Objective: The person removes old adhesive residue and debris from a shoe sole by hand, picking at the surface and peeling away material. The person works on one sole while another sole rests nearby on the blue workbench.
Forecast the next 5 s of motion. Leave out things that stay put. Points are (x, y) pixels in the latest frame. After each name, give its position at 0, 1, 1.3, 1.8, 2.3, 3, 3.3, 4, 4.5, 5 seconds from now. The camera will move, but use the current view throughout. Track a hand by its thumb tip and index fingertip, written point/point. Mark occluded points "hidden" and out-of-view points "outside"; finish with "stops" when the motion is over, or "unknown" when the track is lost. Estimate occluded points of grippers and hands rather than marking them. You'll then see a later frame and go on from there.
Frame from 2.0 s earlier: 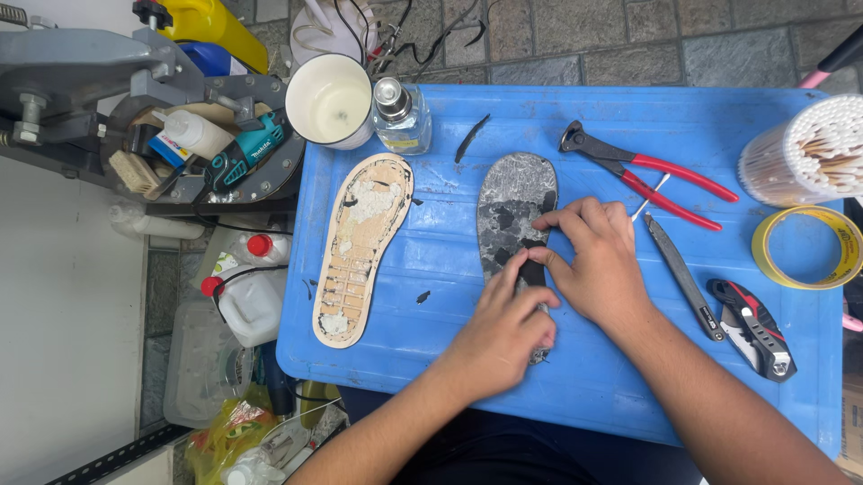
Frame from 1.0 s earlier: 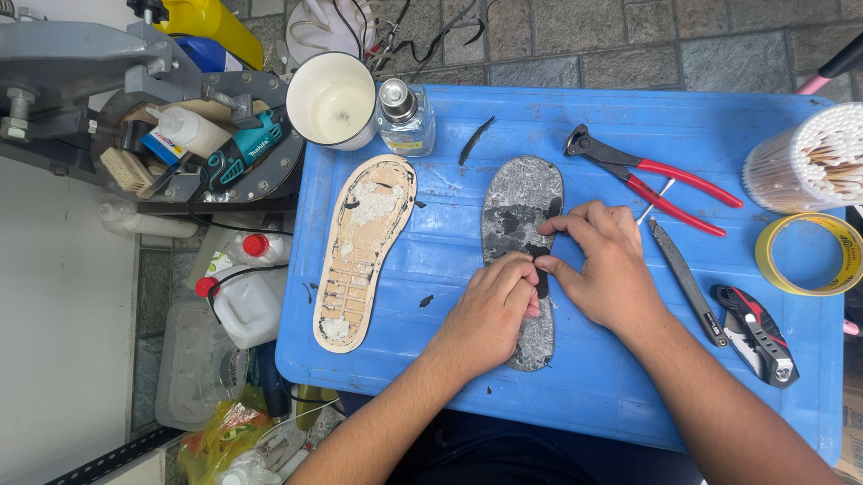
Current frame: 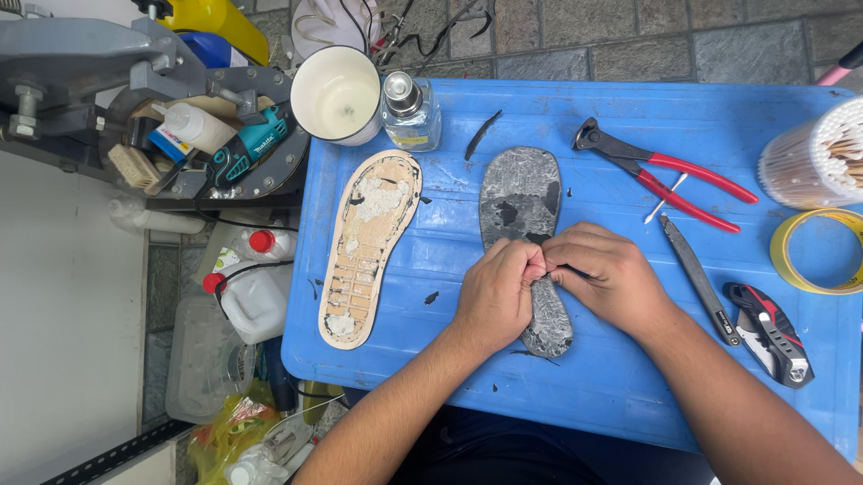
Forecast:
left hand: (538, 264)/(537, 266) (539, 274)/(536, 274) (526, 258)/(527, 254) (534, 264)/(538, 243) (533, 255)/(541, 238) (544, 282)/(550, 264) (548, 274)/(548, 270) (542, 271)/(543, 257) (537, 278)/(541, 260) (546, 280)/(559, 273)
right hand: (544, 277)/(544, 262) (553, 262)/(552, 256) (566, 268)/(552, 265) (552, 283)/(546, 272) (562, 281)/(553, 273) (566, 284)/(563, 264) (566, 285)/(559, 262) (558, 286)/(559, 269) (561, 288)/(557, 273) (564, 282)/(561, 266)

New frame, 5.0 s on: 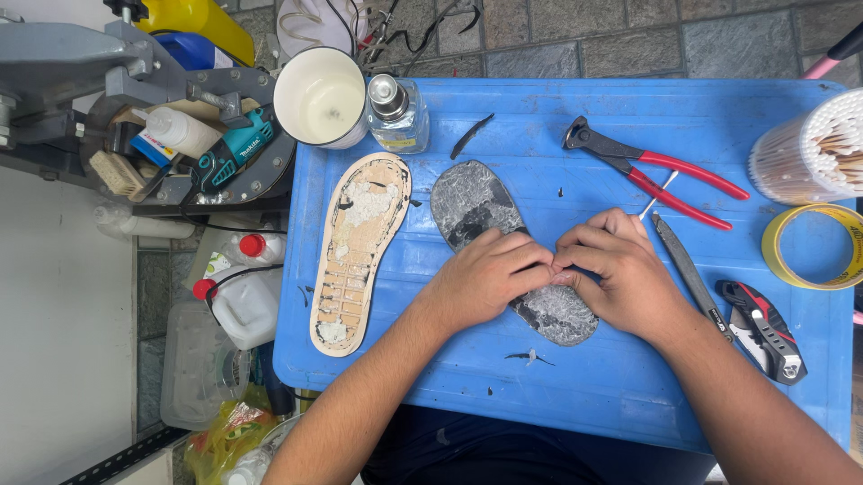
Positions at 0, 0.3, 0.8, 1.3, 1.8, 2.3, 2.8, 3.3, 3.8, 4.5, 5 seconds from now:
black shoe sole with grey residue: (512, 252) (509, 263) (509, 262) (506, 261) (505, 260) (506, 271) (513, 279) (514, 279) (517, 283) (510, 278) (508, 277)
left hand: (539, 284)/(552, 277) (547, 287)/(543, 275) (541, 263)/(532, 245) (535, 257)/(517, 237) (531, 253)/(517, 243) (525, 265)/(509, 244) (532, 263)/(499, 255) (549, 273)/(545, 263) (535, 277)/(544, 264) (533, 255)/(524, 247) (533, 252)/(520, 246)
right hand: (557, 286)/(554, 270) (556, 283)/(553, 267) (556, 287)/(551, 276) (566, 276)/(558, 266) (606, 303)/(607, 290) (546, 277)/(548, 272) (556, 263)/(553, 252) (563, 278)/(562, 243) (559, 278)/(554, 253) (553, 265)/(545, 257) (550, 286)/(550, 253)

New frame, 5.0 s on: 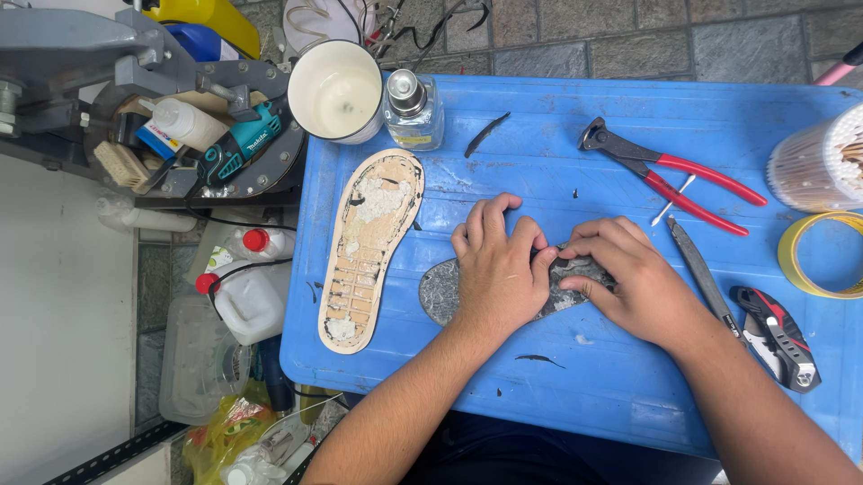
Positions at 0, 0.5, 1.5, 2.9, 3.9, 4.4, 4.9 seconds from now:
black shoe sole with grey residue: (525, 279) (526, 281) (525, 279) (581, 289) (571, 284) stops
left hand: (550, 255)/(537, 248) (549, 255)/(537, 246) (556, 255)/(558, 245) (541, 264)/(537, 251) (540, 243)/(533, 242) (531, 233)/(528, 225) (543, 232)/(532, 225)
right hand: (567, 290)/(569, 257) (570, 271)/(563, 264) (615, 249)/(606, 258) (609, 282)/(598, 234) (541, 309)/(547, 289) (534, 308)/(543, 291) (537, 297)/(555, 282)

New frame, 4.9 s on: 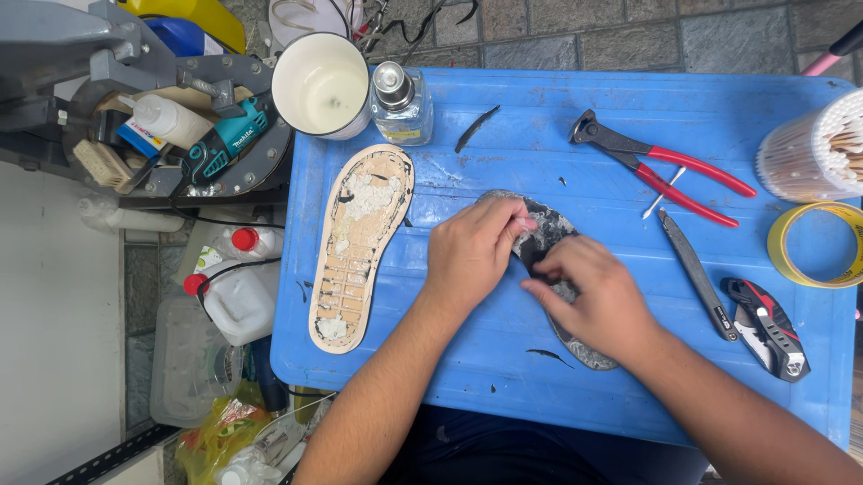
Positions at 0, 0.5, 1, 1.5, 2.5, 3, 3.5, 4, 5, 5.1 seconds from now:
left hand: (531, 220)/(520, 214) (544, 276)/(526, 206) (549, 269)/(525, 176) (542, 258)/(514, 172) (531, 250)/(514, 234) (556, 281)/(515, 177) (560, 280)/(514, 165) (569, 287)/(508, 166) (548, 249)/(544, 244) (546, 245)/(544, 239)
right hand: (526, 286)/(544, 271) (534, 253)/(532, 243) (535, 235)/(537, 229) (533, 221)/(532, 221) (522, 253)/(521, 235) (530, 241)/(528, 235) (535, 222)/(531, 216) (546, 169)/(545, 163) (721, 188)/(675, 127) (738, 183)/(664, 136)

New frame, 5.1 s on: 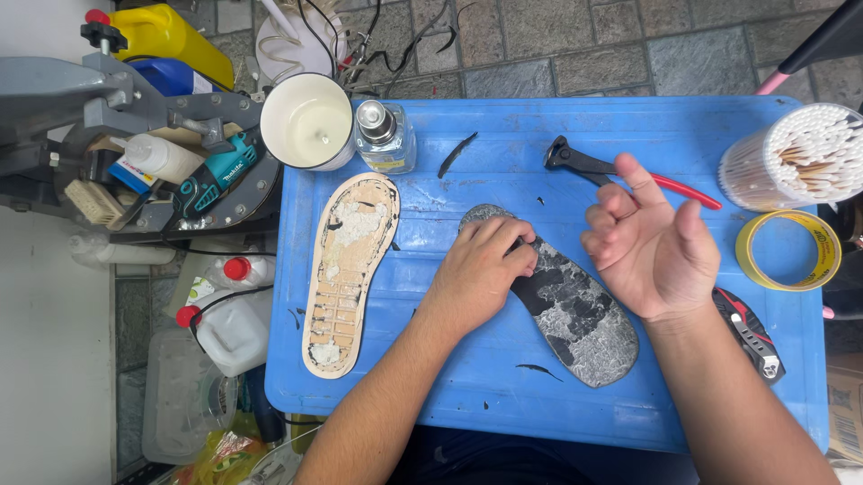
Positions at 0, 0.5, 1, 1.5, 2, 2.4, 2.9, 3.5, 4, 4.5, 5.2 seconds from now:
black shoe sole with grey residue: (553, 291) (545, 294) (543, 299) (536, 281) (541, 267) (547, 263) (543, 264) (538, 261) stops
slim grey utility knife: (671, 289) (671, 289) (671, 289) (671, 289) (675, 287) (679, 285) (660, 278) (587, 263) stops
left hand: (528, 271)/(526, 265) (498, 244)/(502, 221) (513, 241)/(511, 241) (502, 229)/(497, 227) (497, 246)/(482, 239) (507, 283)/(507, 253) (503, 289)/(510, 249) (509, 290)/(515, 247) stops
right hand: (695, 212)/(627, 168) (539, 255)/(540, 226) (530, 262)/(531, 225) (544, 251)/(534, 217) (599, 219)/(599, 204) (655, 272)/(669, 243) (630, 285)/(633, 250) (538, 282)/(524, 259) (536, 278)/(518, 249) (539, 281)/(517, 258) (531, 278)/(516, 252)

